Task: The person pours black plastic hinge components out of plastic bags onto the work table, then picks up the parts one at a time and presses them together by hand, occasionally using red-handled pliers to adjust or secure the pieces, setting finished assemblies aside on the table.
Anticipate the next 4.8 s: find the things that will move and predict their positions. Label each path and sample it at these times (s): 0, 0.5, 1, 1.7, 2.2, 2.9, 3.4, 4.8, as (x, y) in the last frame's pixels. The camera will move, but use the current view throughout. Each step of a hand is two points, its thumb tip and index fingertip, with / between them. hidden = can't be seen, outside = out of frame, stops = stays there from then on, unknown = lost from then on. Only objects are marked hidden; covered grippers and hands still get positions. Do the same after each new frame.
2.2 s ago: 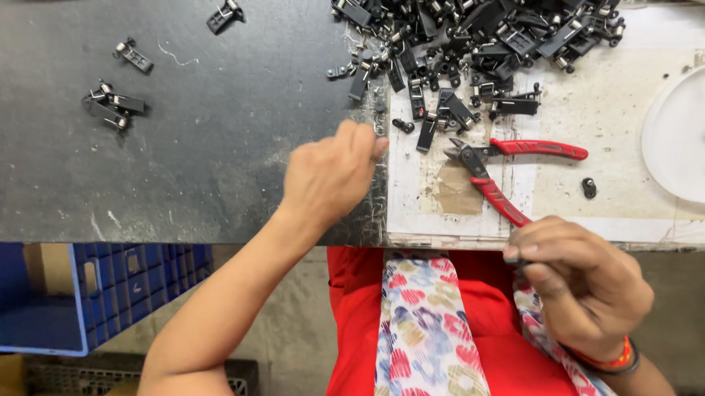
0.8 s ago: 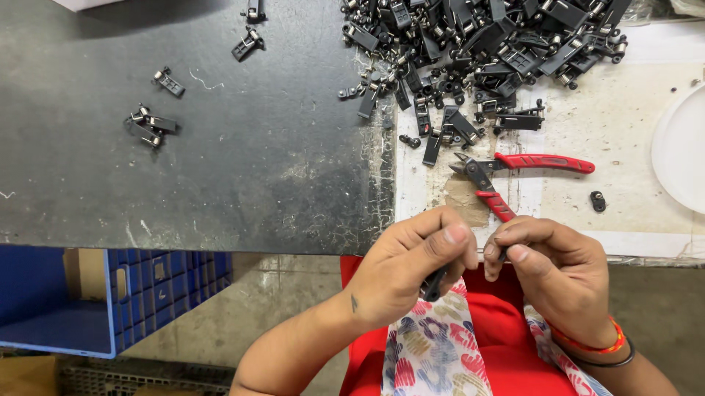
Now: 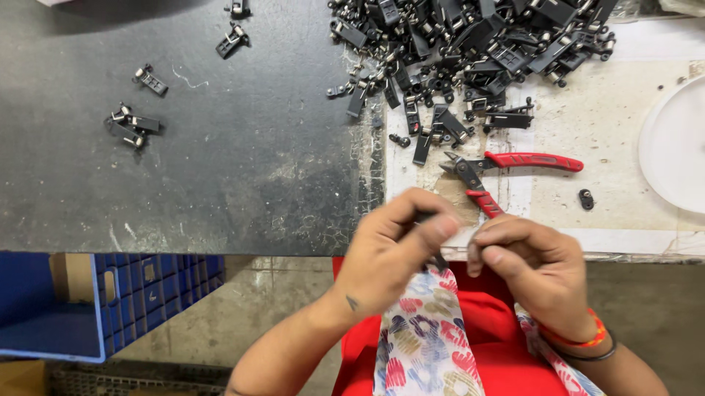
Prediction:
red-handled pliers: (488, 175) (488, 175) (488, 175) (488, 175) (488, 175) (504, 154) (511, 164) (511, 164)
black hinge with metal roller: (431, 244) (418, 228) (424, 246) (393, 241) (412, 256) (398, 232) (359, 205) (440, 247)
small black plastic pin piece: (479, 248) (462, 244) (446, 240) (459, 252) (462, 234) (474, 176) (454, 196) (449, 197)
left hand: (443, 225)/(448, 230) (403, 218)/(402, 224) (438, 252)/(429, 223) (399, 245)/(408, 197) (414, 261)/(407, 189) (406, 236)/(392, 176) (357, 205)/(349, 168) (428, 251)/(426, 235)
right hand: (492, 255)/(482, 243) (437, 255)/(437, 238) (451, 248)/(445, 240) (469, 258)/(450, 253) (473, 241)/(459, 235) (481, 184)/(479, 173) (472, 202)/(474, 188) (467, 246)/(472, 236)

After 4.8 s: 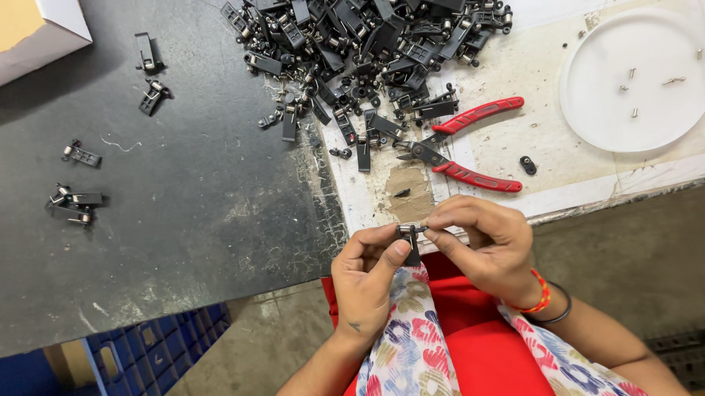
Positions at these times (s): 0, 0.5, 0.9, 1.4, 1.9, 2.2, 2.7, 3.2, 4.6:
red-handled pliers: (449, 148) (449, 148) (449, 148) (449, 148) (449, 148) (449, 148) (454, 140) (543, 171) (434, 259)
black hinge with metal roller: (410, 241) (409, 247) (401, 238) (405, 250) (409, 252) (392, 235) (306, 198) stops
small black plastic pin piece: (402, 194) (402, 194) (402, 194) (402, 194) (402, 194) (402, 194) (402, 194) hidden (387, 243)
left hand: (402, 248)/(396, 232) (408, 258)/(398, 252) (398, 247)/(389, 229) (403, 259)/(395, 244) (406, 260)/(396, 253) (387, 241)/(374, 214) (377, 197)/(376, 183) (399, 211)/(400, 195) (384, 252)/(376, 239)
right hand: (434, 234)/(435, 223) (434, 241)/(428, 234) (428, 236)/(428, 218) (429, 243)/(428, 228) (429, 250)/(426, 243) (435, 215)/(425, 217) (454, 171)/(466, 144) (548, 236)/(538, 172) (431, 266)/(406, 229)

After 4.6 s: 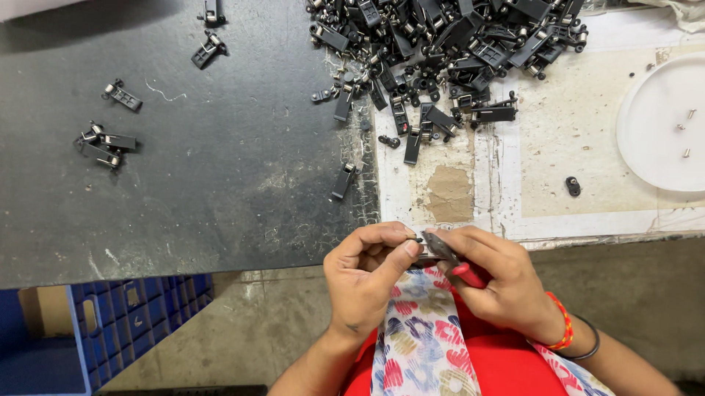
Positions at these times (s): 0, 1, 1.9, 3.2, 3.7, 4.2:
red-handled pliers: (458, 264) (455, 260) (471, 187) stops
black hinge with metal roller: (344, 181) (344, 181) (344, 181) (413, 234) (416, 236) (415, 230)
small black plastic pin piece: (418, 240) (417, 239) (413, 225) (429, 225) (431, 233) (429, 224)
left hand: (408, 249)/(401, 235) (409, 251)/(401, 237) (401, 227)/(398, 216) (407, 236)/(405, 212) (410, 241)/(408, 220) (408, 238)/(403, 215)
right hand: (448, 272)/(432, 230) (437, 277)/(434, 222) (442, 227)/(441, 193) (445, 233)/(442, 219) (444, 239)/(442, 227) (443, 229)/(439, 214)

